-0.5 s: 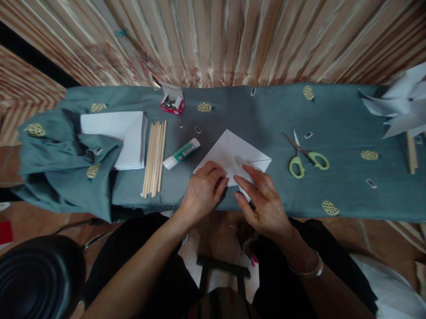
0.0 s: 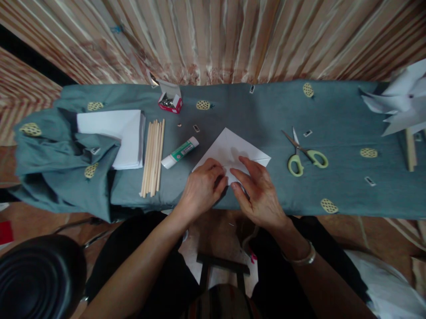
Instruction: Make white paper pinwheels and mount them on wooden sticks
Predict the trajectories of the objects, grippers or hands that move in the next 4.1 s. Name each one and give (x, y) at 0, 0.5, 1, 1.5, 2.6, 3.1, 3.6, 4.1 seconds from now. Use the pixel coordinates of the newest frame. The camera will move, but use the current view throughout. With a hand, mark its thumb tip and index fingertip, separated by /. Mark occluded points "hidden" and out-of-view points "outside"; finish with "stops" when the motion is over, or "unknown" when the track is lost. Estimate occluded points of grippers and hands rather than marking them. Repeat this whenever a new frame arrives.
white paper pinwheel sheet: (231, 164) (231, 164) (231, 163) (232, 163) (238, 165) (242, 174) stops
left hand: (225, 177)/(225, 181) (225, 178)/(226, 180) (232, 185)/(232, 178) (233, 185)/(232, 180) (238, 197)/(240, 192) (232, 205)/(236, 202) (235, 206)/(242, 196) (235, 204)/(243, 197)
right hand: (235, 185)/(228, 171) (235, 183)/(226, 167) (236, 180)/(225, 167) (255, 164)/(250, 146) (277, 182)/(261, 172) (259, 203)/(249, 196) (250, 186)/(246, 186) (245, 182)/(243, 182)

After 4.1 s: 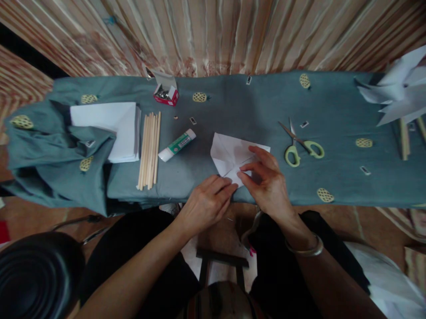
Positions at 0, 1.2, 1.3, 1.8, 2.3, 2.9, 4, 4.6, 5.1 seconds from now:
left hand: (232, 195)/(240, 187) (232, 195)/(239, 188) (233, 195)/(238, 188) (233, 194)/(237, 190) (233, 193)/(238, 187) (218, 186)/(226, 180) (231, 198)/(235, 194) (232, 201)/(242, 190) (232, 200)/(239, 191)
right hand: (242, 173)/(240, 173) (243, 177)/(230, 170) (243, 178)/(228, 168) (238, 178)/(225, 166) (250, 170)/(236, 161) (271, 161)/(264, 151) (261, 189)/(252, 181) (245, 177)/(241, 178) (242, 175)/(239, 177)

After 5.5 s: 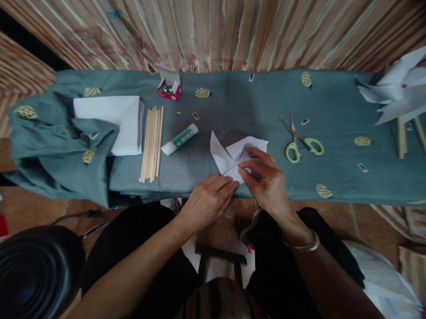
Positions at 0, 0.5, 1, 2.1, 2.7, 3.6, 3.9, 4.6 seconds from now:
left hand: (233, 193)/(239, 185) (233, 193)/(239, 186) (233, 194)/(239, 186) (230, 189)/(237, 183) (216, 165)/(224, 164) (231, 188)/(232, 186) stops
right hand: (243, 170)/(238, 169) (244, 174)/(230, 166) (247, 177)/(229, 164) (263, 151)/(262, 131) (263, 177)/(262, 168) (268, 179)/(258, 174) (270, 180)/(259, 176) (265, 184)/(260, 179)

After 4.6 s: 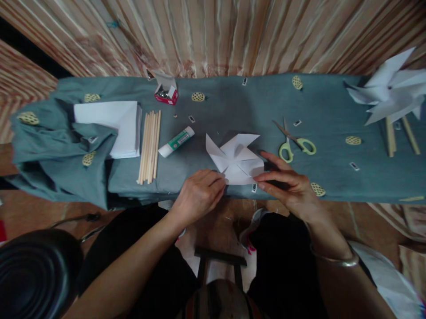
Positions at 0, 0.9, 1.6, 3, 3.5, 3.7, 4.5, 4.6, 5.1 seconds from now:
left hand: (224, 187)/(225, 185) (229, 195)/(233, 184) (235, 198)/(243, 185) (234, 197)/(240, 186) (233, 190)/(235, 187) (233, 188)/(235, 185) (232, 189)/(238, 176) (232, 190)/(239, 181) (231, 189)/(237, 184)
right hand: (259, 184)/(255, 179) (246, 174)/(239, 175) (239, 171)/(235, 159) (255, 172)/(248, 167) (257, 187)/(251, 180) (259, 188)/(256, 177) (244, 173)/(240, 173) (241, 171)/(239, 172) (240, 171)/(238, 172)

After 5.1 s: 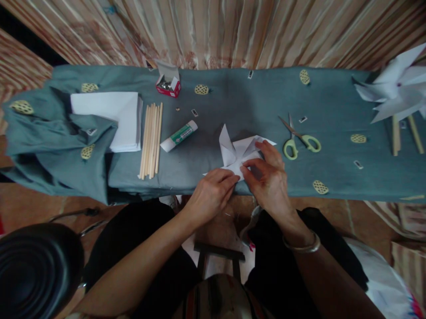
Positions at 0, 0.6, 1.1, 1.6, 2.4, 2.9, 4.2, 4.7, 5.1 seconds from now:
right hand: (244, 167)/(242, 169) (244, 167)/(240, 167) (245, 166)/(240, 166) (249, 169)/(244, 168) (254, 177)/(240, 166) (254, 177)/(237, 162) (253, 176)/(239, 164) (248, 173)/(232, 158) (247, 172)/(230, 157)

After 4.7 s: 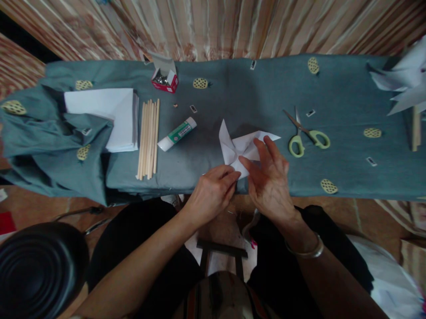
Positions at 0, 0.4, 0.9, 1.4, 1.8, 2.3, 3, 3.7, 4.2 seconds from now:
white paper pinwheel sheet: (238, 156) (238, 156) (237, 157) (237, 156) (237, 162) (230, 167) (228, 168) (230, 158) (232, 164)
left hand: (234, 182)/(242, 178) (233, 183)/(241, 176) (207, 164)/(214, 161) (210, 160)/(214, 157) (223, 153)/(221, 139) (234, 176)/(229, 157) (233, 176)/(228, 161) (230, 164)/(226, 154) (232, 168)/(229, 152)
right hand: (251, 172)/(233, 156) (250, 172)/(231, 155) (249, 174)/(232, 157) (244, 172)/(232, 159) (248, 178)/(237, 165) (235, 192)/(229, 168) (234, 199)/(227, 173) (247, 171)/(261, 139) (235, 170)/(248, 144)

